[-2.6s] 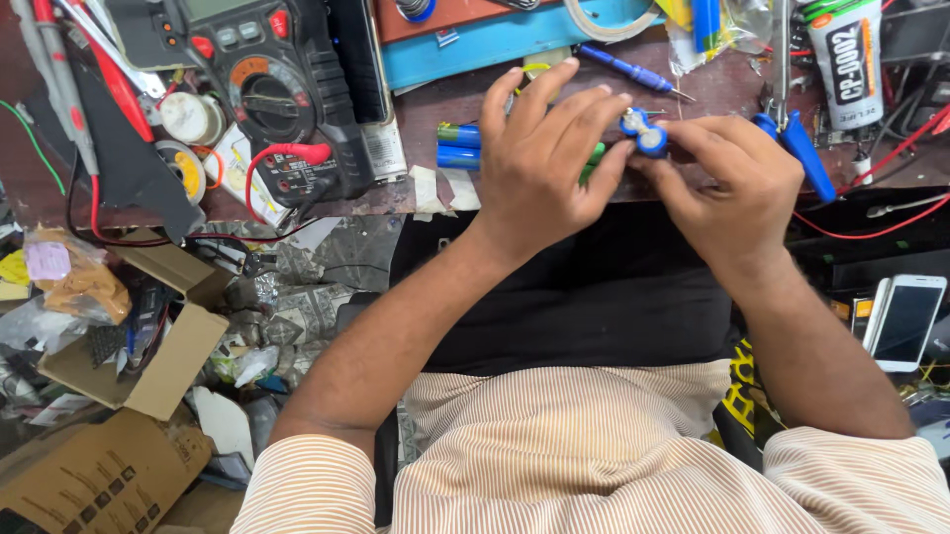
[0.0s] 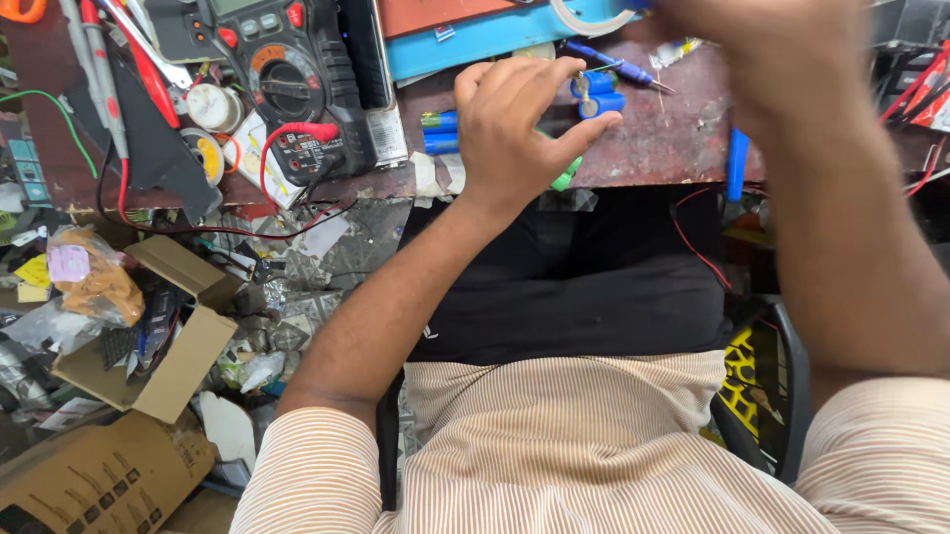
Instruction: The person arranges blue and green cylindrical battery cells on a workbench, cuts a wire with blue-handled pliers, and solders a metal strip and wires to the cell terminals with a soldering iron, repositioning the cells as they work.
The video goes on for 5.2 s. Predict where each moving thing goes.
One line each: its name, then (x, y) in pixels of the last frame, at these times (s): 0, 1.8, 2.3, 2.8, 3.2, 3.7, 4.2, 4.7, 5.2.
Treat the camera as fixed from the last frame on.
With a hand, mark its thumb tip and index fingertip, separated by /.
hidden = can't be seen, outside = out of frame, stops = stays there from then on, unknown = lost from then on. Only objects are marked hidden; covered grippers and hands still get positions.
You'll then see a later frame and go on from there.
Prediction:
pair of blue battery cells with metal strip: (597, 93) (597, 88) (590, 60) (594, 79) (603, 89) (619, 86) stops
soldering iron with dark handle: hidden hidden hidden hidden (850, 173) (875, 187) (853, 177) stops
left hand: (616, 119)/(577, 67) (613, 117)/(573, 65) (607, 93)/(568, 42) (605, 115)/(566, 59) (618, 121)/(578, 62) (633, 126)/(591, 53) (633, 130)/(589, 63) stops

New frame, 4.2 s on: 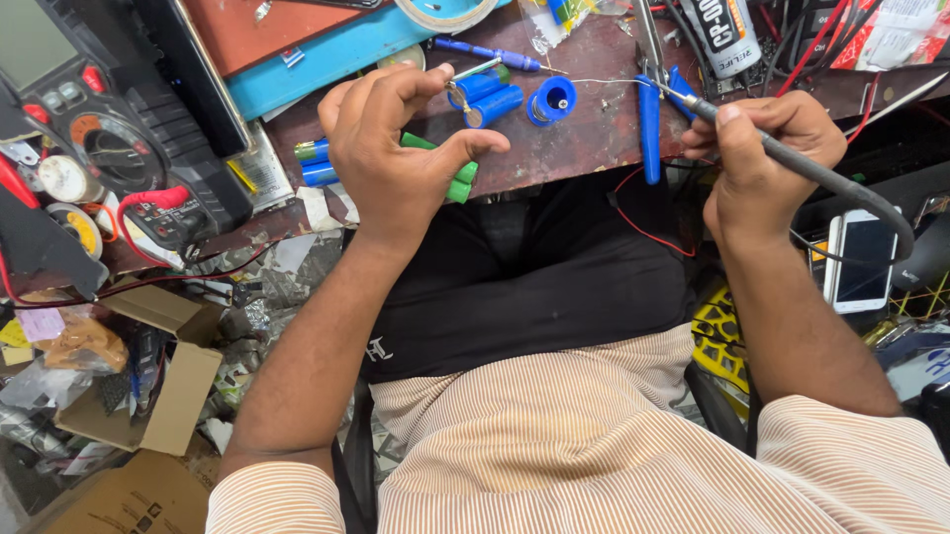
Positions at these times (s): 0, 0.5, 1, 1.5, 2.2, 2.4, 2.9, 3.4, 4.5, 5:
pair of blue battery cells with metal strip: (484, 95) (485, 98) (485, 97) (485, 97) (485, 97) (485, 98) (473, 99) (463, 111) (440, 115) (438, 117)
soldering iron with dark handle: (772, 148) (769, 145) (769, 145) (773, 145) (767, 145) (770, 146) (823, 134) (686, 112) (591, 144) (590, 149)
left hand: (508, 143)/(439, 78) (512, 145)/(440, 75) (512, 147)/(440, 80) (513, 147)/(439, 79) (511, 146)/(439, 84) (511, 148)/(439, 83) (507, 139)/(429, 87) (499, 140)/(419, 75) (483, 134)/(403, 93) (487, 135)/(407, 91)
right hand: (734, 104)/(735, 124) (732, 105)/(733, 126) (731, 105)/(740, 121) (733, 106)/(744, 121) (727, 105)/(728, 124) (728, 109)/(733, 122) (785, 96)/(781, 121) (668, 117)/(669, 97) (546, 129)/(595, 122) (539, 130)/(592, 125)

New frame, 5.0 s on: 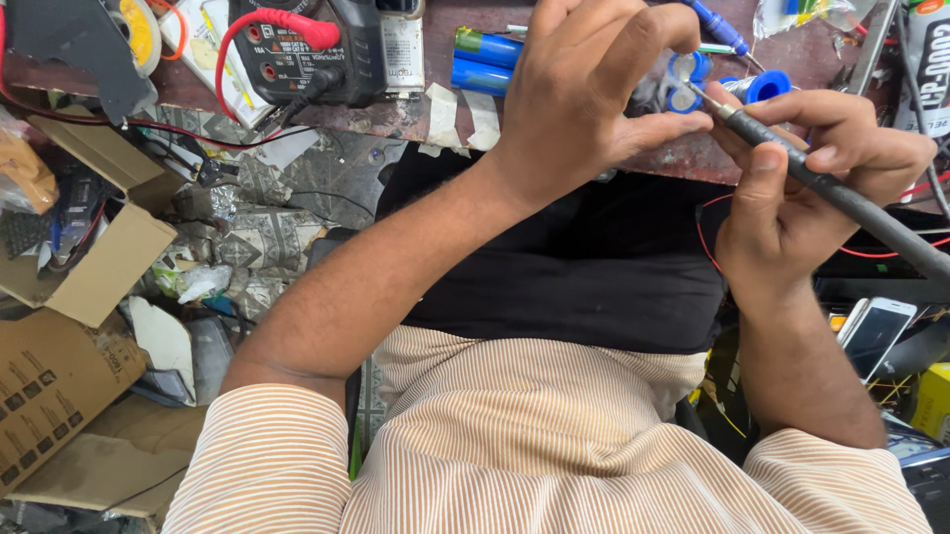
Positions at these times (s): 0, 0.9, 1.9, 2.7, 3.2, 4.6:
soldering iron with dark handle: (813, 177) (811, 176) (803, 173) (948, 211) (910, 234) (906, 206)
left hand: (713, 122)/(686, 39) (710, 125)/(688, 30) (710, 126)/(692, 10) (702, 122)/(679, 35) (706, 118)/(685, 48) (698, 114)/(687, 26)
right hand: (765, 137)/(823, 152) (765, 139)/(825, 149) (759, 146)/(824, 154) (929, 189)/outside (899, 173)/(924, 206) (920, 177)/(908, 199)

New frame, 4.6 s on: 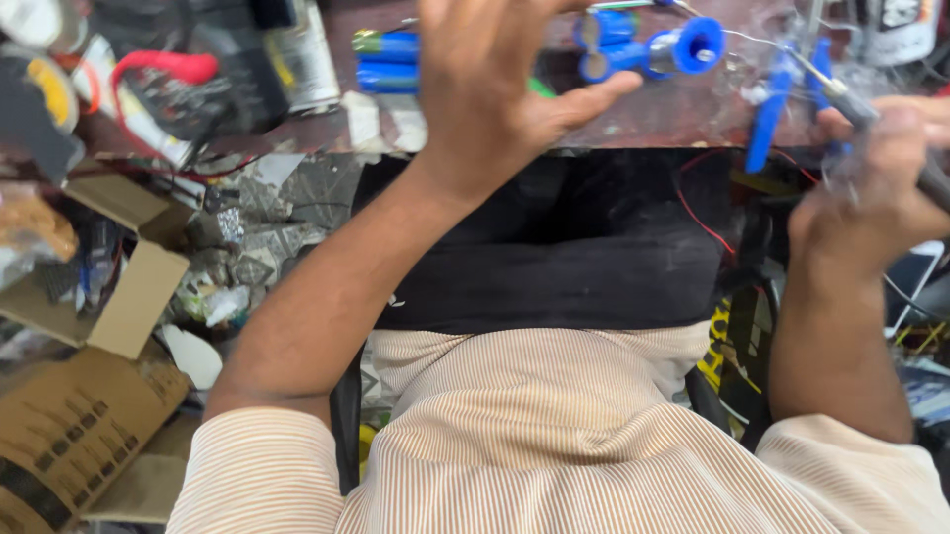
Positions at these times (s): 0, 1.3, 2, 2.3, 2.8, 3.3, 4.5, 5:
pair of blue battery cells with metal strip: (612, 46) (609, 40) (611, 44) (597, 60) (607, 52) stops
blue solder wire spool: (687, 49) (687, 49) (687, 49) (678, 64) (687, 110) (664, 121) stops
soldering iron with dark handle: (891, 141) (731, 166) (832, 125) (731, 110) (754, 147) (720, 173) (737, 75) (672, 169)
pair of green battery cells: (540, 92) (540, 92) (540, 92) (540, 92) (540, 92) (540, 92) (540, 92) (503, 143)
left hand: (621, 78)/outside (620, 80)/outside (606, 89)/outside (606, 96)/(575, 37) (627, 94)/(594, 30) (533, 37)/(534, 11) (504, 86)/(547, 61) (488, 155)/(506, 112)
right hand: (902, 106)/(893, 133) (682, 128)/(704, 126) (746, 117)/(793, 89) (691, 94)/(721, 87) (720, 140)/(740, 143) (683, 164)/(715, 159) (772, 48)/(790, 46) (878, 166)/(861, 158)

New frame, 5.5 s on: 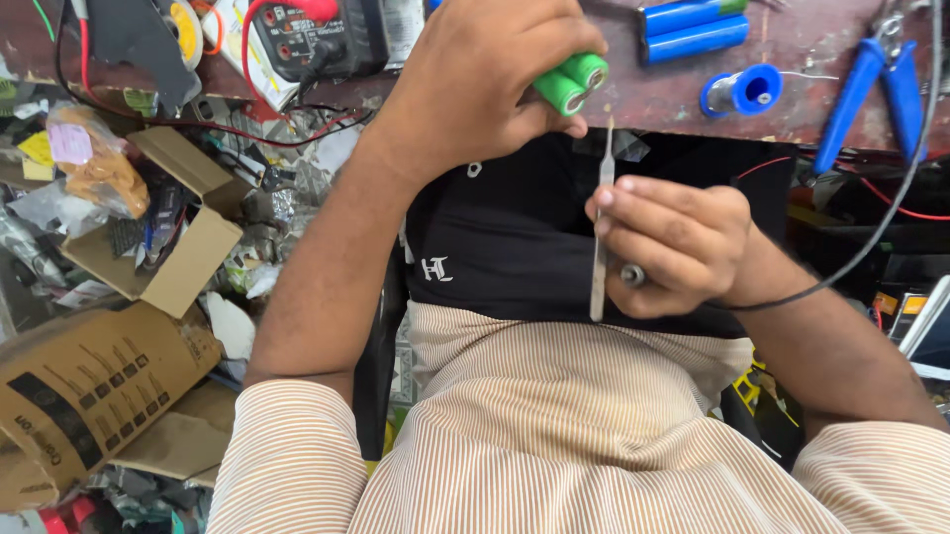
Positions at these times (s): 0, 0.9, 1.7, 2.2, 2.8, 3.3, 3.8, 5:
soldering iron with dark handle: (634, 276) (589, 223) (778, 188) (817, 146) (762, 106) (780, 106) (798, 103) outside
pair of green battery cells: (568, 82) (562, 68) (562, 65) (574, 80) (574, 84) (576, 89) (576, 90) (592, 78)
metal tweezers: (603, 223) (578, 167) (674, 185) (762, 80) (690, 40) (649, 61) (647, 78) (890, 91)
left hand: (573, 132)/(577, 59) (561, 101)/(573, 40) (568, 124)/(572, 39) (575, 126)/(583, 53) (572, 125)/(591, 54) (574, 129)/(596, 54) (572, 126)/(596, 52) (564, 113)/(599, 52)
right hand: (607, 226)/(617, 247) (578, 186)/(590, 207) (653, 165)/(695, 205) (729, 113)/(776, 101) (726, 68)/(756, 49) (740, 54)/(759, 28) (756, 54)/(765, 24) (948, 129)/outside

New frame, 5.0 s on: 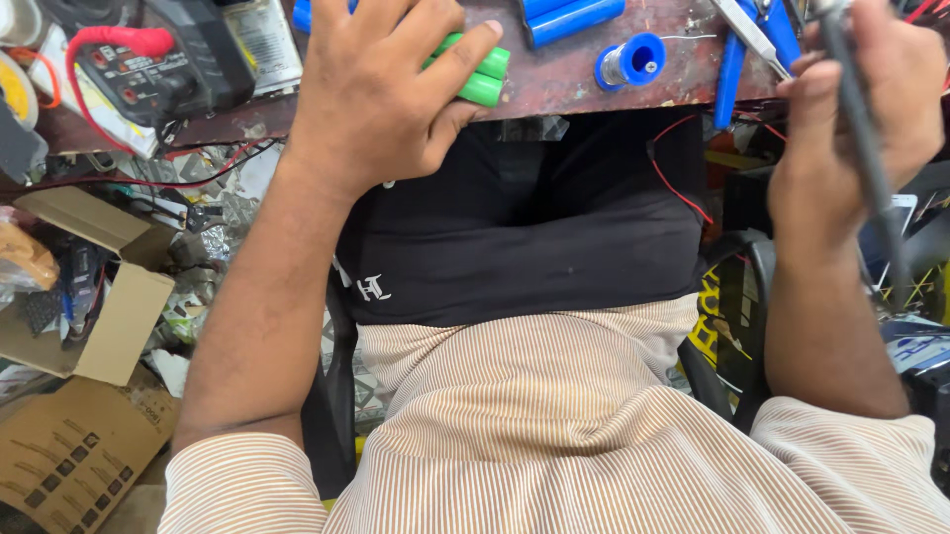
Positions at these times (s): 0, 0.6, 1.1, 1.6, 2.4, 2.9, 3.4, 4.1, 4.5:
soldering iron with dark handle: (858, 116) (827, 131) (834, 112) (830, 108) (798, 79) (617, 164) (571, 171) (547, 168) (550, 170)
pair of green battery cells: (472, 70) (488, 65) (490, 65) (491, 63) (487, 66) (484, 66) (479, 77) (487, 73) (490, 72)
left hand: (459, 108)/(476, 41) (456, 105)/(474, 39) (458, 103)/(477, 36) (458, 105)/(486, 25) (473, 97)/(464, 54) (465, 102)/(462, 48) (459, 105)/(453, 62) (469, 95)/(463, 53) (471, 95)/(463, 57)
right hand: (814, 69)/(838, 27) (786, 82)/(780, 76) (800, 70)/(777, 78) (804, 74)/(779, 77) (784, 113)/(775, 101) (583, 129)/(604, 109) (538, 129)/(565, 134) (518, 128)/(549, 130) (519, 129)/(550, 129)

